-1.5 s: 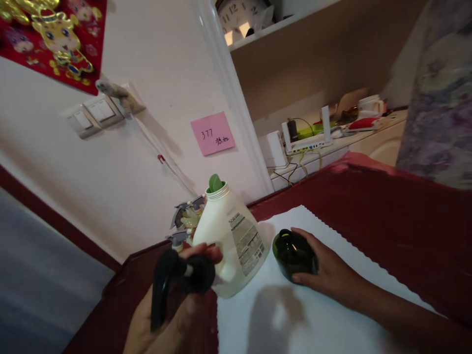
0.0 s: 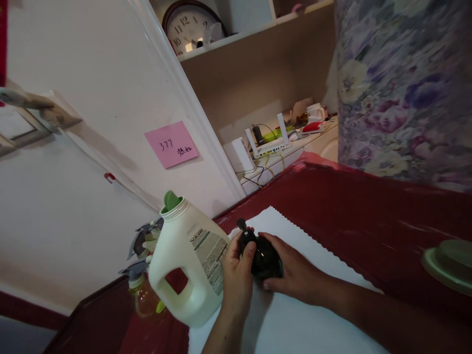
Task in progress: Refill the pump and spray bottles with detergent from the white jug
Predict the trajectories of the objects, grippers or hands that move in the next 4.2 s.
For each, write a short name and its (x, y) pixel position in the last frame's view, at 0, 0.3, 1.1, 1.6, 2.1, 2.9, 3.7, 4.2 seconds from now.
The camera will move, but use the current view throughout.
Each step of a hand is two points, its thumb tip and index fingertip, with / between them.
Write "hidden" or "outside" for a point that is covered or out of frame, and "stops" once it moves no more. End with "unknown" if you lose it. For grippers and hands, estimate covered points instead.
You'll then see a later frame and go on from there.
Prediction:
dark green round bottle: (266, 261) (267, 264) (261, 274) stops
black pump head: (245, 233) (246, 238) (252, 243) stops
left hand: (255, 239)/(252, 230) (254, 242)/(252, 233) (258, 250)/(256, 236) (260, 248)/(256, 240) (262, 248)/(254, 241) (257, 251)/(258, 239) (265, 251)/(253, 237) (257, 251)/(255, 236)
right hand: (268, 285)/(258, 235) (269, 289)/(257, 232) (257, 238)/(237, 235) (257, 238)/(235, 238) (256, 238)/(236, 240) (257, 238)/(238, 239) (257, 238)/(237, 240) (256, 240)/(237, 235)

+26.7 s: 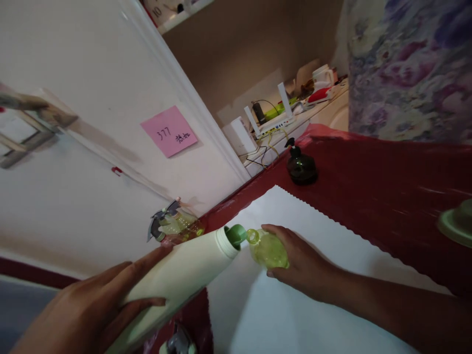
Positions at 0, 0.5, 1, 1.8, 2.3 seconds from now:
white detergent jug: hidden (180, 255) (192, 244) (205, 231) (209, 228)
yellow-green translucent spray bottle: (268, 250) (273, 253) (275, 252) (273, 253) (279, 252)
right hand: (274, 270)/(262, 228) (274, 267)/(266, 230) (277, 268)/(269, 231) (274, 266)/(268, 230) (275, 260)/(274, 230)

